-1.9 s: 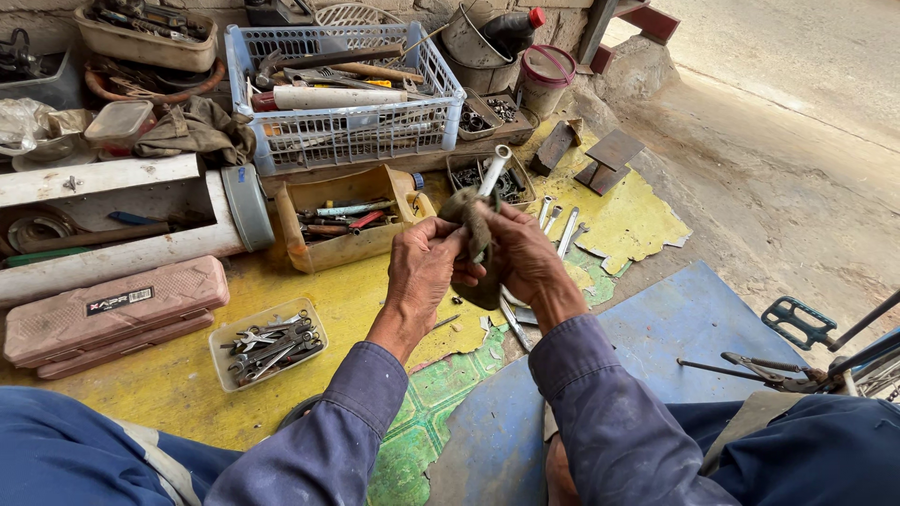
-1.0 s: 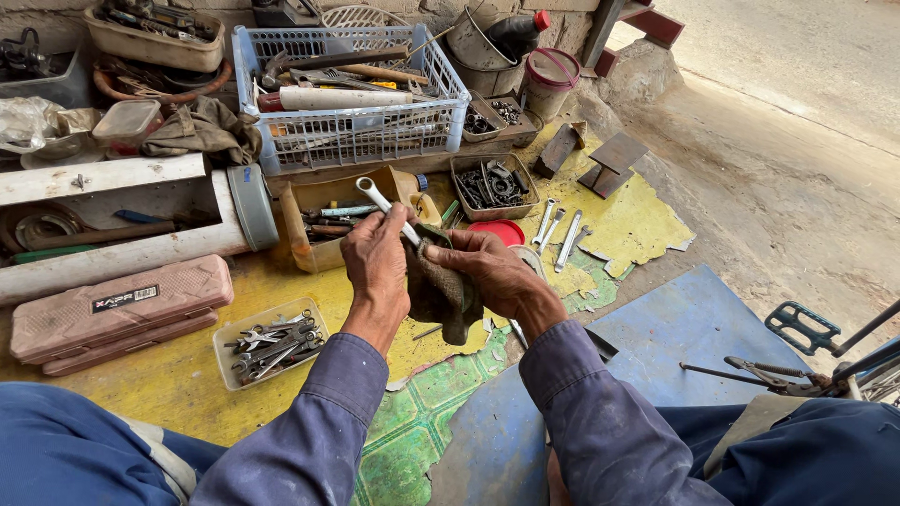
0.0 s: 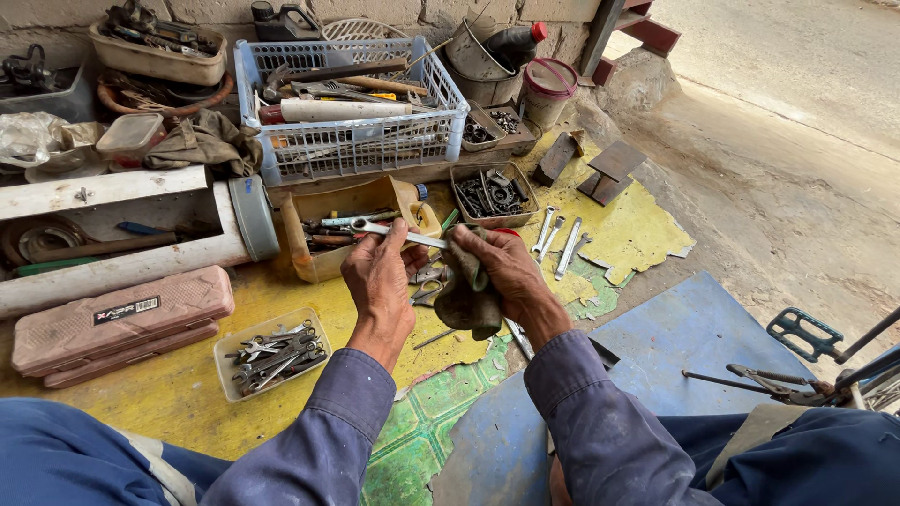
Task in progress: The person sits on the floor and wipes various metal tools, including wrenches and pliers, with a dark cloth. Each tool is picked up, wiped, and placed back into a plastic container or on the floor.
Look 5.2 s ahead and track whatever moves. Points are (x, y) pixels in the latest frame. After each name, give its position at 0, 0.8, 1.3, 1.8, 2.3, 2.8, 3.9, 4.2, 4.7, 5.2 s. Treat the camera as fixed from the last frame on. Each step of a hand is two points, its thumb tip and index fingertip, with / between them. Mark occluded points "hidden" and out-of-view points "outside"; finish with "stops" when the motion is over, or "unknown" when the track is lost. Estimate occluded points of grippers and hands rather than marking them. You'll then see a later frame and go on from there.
dark olive cloth: (468, 288) (487, 259) (469, 243) (458, 257) (449, 243) (442, 247) (447, 232) (469, 233) (474, 239) (452, 239)
silver combination wrench: (408, 236) (477, 262) hidden hidden hidden hidden (452, 240) (474, 233) (485, 219) (467, 197)
left hand: (398, 220)/(406, 224) (484, 265)/(479, 291) (460, 238)/(471, 280) (450, 241)/(454, 287) (452, 246)/(455, 273) (439, 231)/(443, 281) (449, 238)/(456, 268) (468, 250)/(470, 279) (466, 243)/(466, 266) (447, 233)/(452, 254)
right hand: (463, 230)/(451, 241) (505, 207)/(482, 222) (463, 221)/(461, 236) (464, 214)/(456, 224) (454, 218)/(450, 228) (459, 214)/(450, 226) (471, 204)/(454, 219) (508, 192)/(487, 207) (500, 197)/(484, 203) (465, 205)/(447, 222)

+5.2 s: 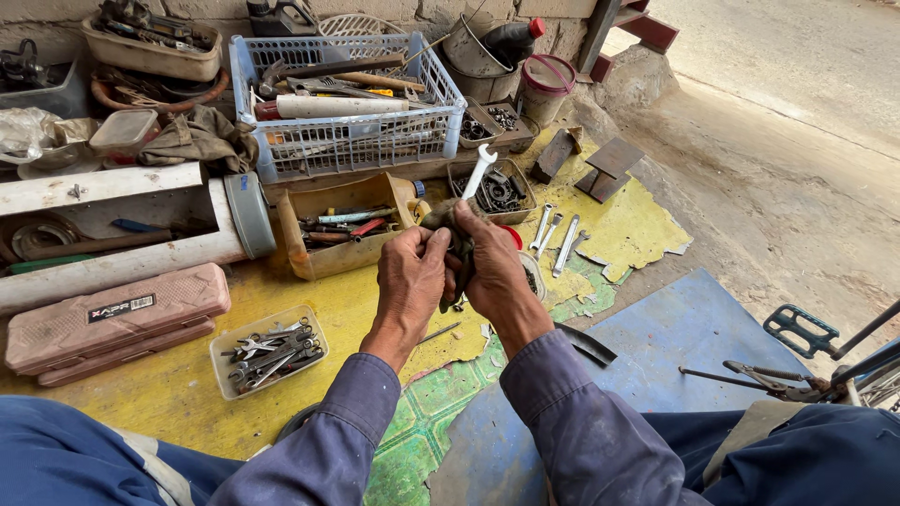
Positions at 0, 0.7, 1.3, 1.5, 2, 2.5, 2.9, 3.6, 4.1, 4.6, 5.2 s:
dark olive cloth: (451, 236) (472, 223) (498, 217) (499, 215) (499, 219) (449, 225) (455, 222) (463, 231) (515, 215) (525, 211) (527, 205)
silver combination wrench: (467, 194) (490, 199) (499, 224) (495, 230) (494, 234) (467, 194) (472, 197) (486, 188) (506, 212) (512, 214) (514, 218)
left hand: (447, 230)/(451, 251) (453, 224)/(462, 247) (469, 247)/(473, 264) (471, 244)/(476, 263) (487, 248)/(491, 275) (456, 220)/(470, 248) (459, 219)/(468, 243) (442, 218)/(453, 229) (467, 236)/(474, 239) (480, 241)/(485, 261) (483, 248)/(491, 269)
right hand: (465, 202)/(447, 219) (496, 193)/(478, 201) (529, 172)/(503, 183) (537, 173)/(507, 181) (535, 171)/(516, 180) (471, 192)/(468, 232) (479, 187)/(465, 212) (480, 190)/(455, 202) (559, 167)/(533, 175) (571, 169)/(551, 170) (570, 170)/(553, 171)

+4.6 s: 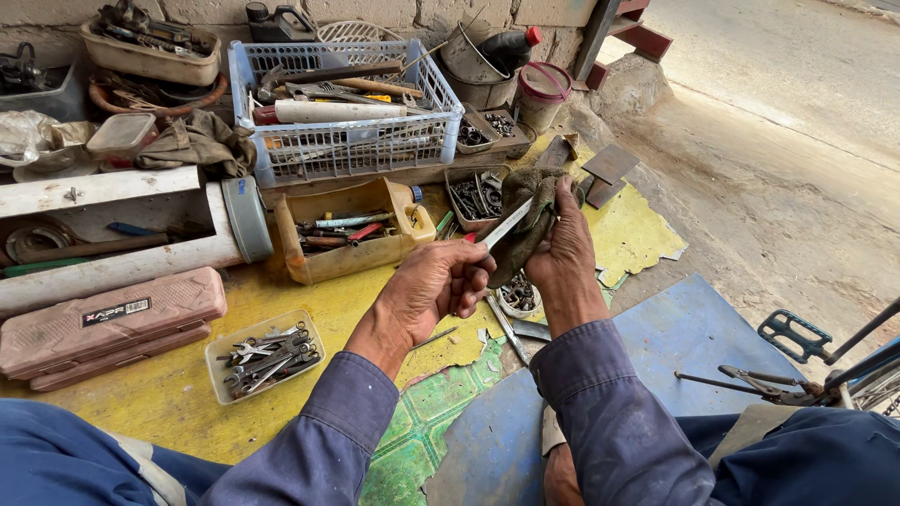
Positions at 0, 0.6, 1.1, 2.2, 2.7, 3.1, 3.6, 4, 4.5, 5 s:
dark olive cloth: (523, 218) (524, 212) (484, 213) (458, 222) (458, 223) (454, 227) (457, 243) (448, 244) (428, 239) (442, 242)
silver combination wrench: (510, 221) (512, 225) (471, 261) (448, 254) (452, 244) (438, 244) (434, 259) (432, 270) (429, 283) (444, 281)
left hand: (478, 247)/(483, 267) (481, 255)/(490, 275) (471, 236)/(483, 264) (459, 225)/(466, 235) (458, 232)/(460, 244) (440, 234)/(443, 243) (451, 238)/(454, 253) (440, 231)/(441, 257) (422, 238)/(434, 240) (439, 236)/(449, 242)
right hand: (568, 177)/(549, 178) (567, 178)/(550, 178) (510, 182)/(489, 197) (474, 189)/(464, 202) (475, 190)/(465, 203) (502, 187)/(468, 192) (464, 197)/(460, 200) (467, 198)/(456, 202) (443, 220)/(431, 231) (448, 223)/(436, 234)

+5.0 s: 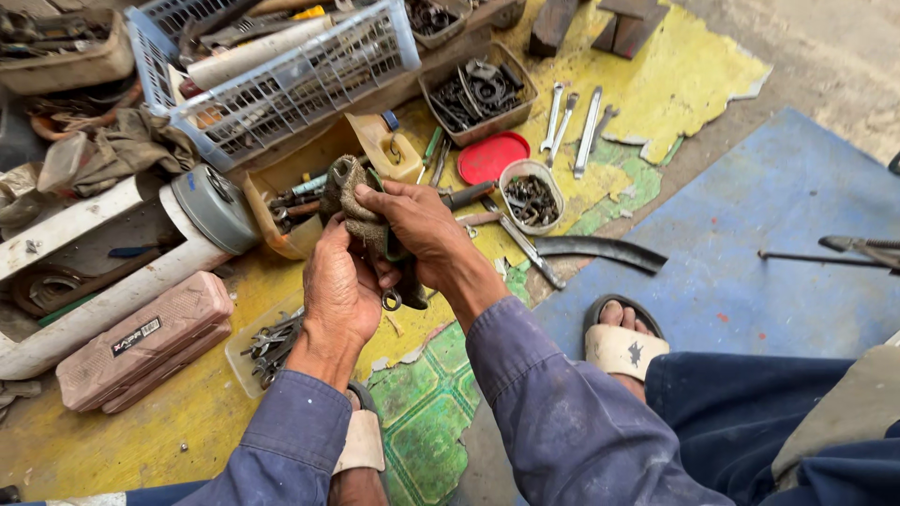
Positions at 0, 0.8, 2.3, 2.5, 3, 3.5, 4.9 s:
dark olive cloth: (363, 214) (364, 212) (318, 321) (301, 329) (302, 327) (278, 333) (315, 309)
silver combination wrench: (377, 264) (371, 208) (245, 244) (245, 250) (177, 245) (148, 246) (175, 233)
left hand: (352, 210)/(366, 214) (364, 227)/(381, 252) (219, 221)/(254, 240) (213, 222)/(240, 224) (122, 225)/(141, 225) (154, 219)/(163, 228) (236, 242)/(238, 241)
right hand: (360, 189)/(354, 204) (379, 159)/(368, 166) (271, 260)/(267, 259) (254, 272)/(257, 272) (265, 268)/(272, 274) (252, 256)/(244, 249) (280, 264)/(289, 244)

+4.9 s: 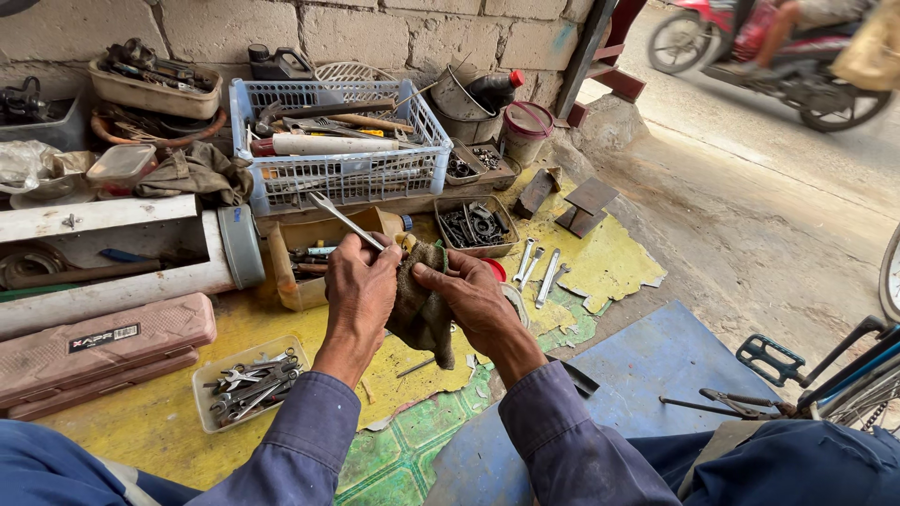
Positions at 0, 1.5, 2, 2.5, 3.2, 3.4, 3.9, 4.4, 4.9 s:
dark olive cloth: (420, 304) (440, 311) (437, 324) (440, 327) (436, 332) (436, 333) (460, 327) (509, 315) (499, 338)
silver combination wrench: (359, 231) (382, 274) (334, 342) (267, 374) (248, 374) (245, 378) (252, 374) stops
thin metal rod: (416, 367) (416, 367) (416, 367) (416, 367) (416, 367) (416, 367) (416, 367) (416, 367) (429, 354)
left hand: (396, 246)/(389, 248) (389, 264)/(404, 284) (345, 328)/(344, 331) (280, 360)/(283, 362) (260, 364)/(264, 362) (243, 381)/(250, 384) (249, 354)/(253, 361) (394, 357)/(388, 351) (410, 380)/(409, 369)
right hand: (419, 267)/(414, 260) (478, 261)/(460, 272) (469, 269)/(452, 278) (470, 275)/(454, 281) (463, 283)/(448, 287) (465, 282)/(449, 286) (485, 289)/(477, 293) (531, 292)/(520, 287) (523, 307)/(513, 304)

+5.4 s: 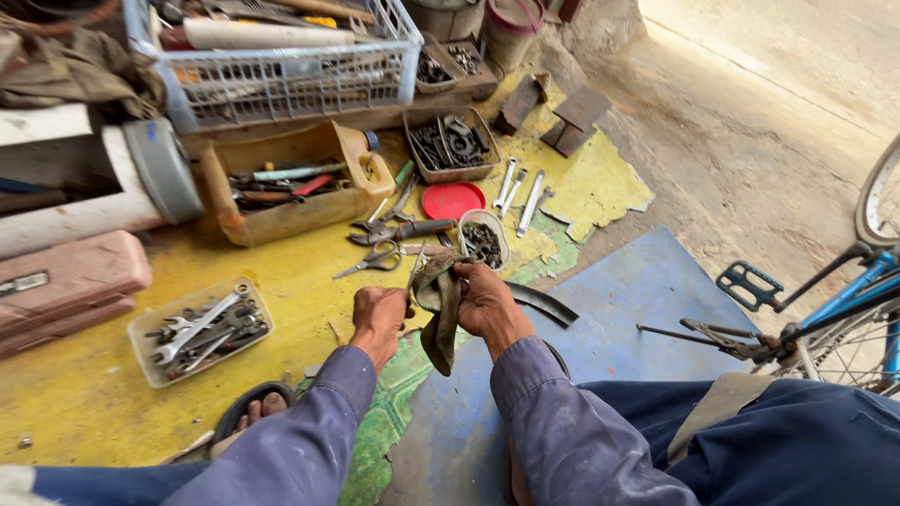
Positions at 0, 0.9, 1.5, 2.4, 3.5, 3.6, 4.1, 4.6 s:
dark olive cloth: (437, 306) (457, 247) (453, 251) (473, 226) (445, 241) (454, 242) (390, 285) (397, 295)
thin metal rod: (416, 274) (420, 228) hidden hidden hidden (427, 267) (326, 210) (339, 204)
left hand: (404, 294)/(403, 306) (405, 207)/(405, 256) (447, 229)/(447, 261) (449, 240)/(452, 273) (426, 221)/(431, 250) (422, 233)/(413, 249) (302, 168)/(324, 174) (319, 163)/(347, 167)
right hand: (456, 263)/(448, 266) (479, 202)/(457, 199) (470, 192)/(456, 196) (503, 179)/(489, 202) (454, 194)/(444, 193) (460, 197)/(446, 198) (376, 234)/(359, 241) (385, 231)/(361, 241)

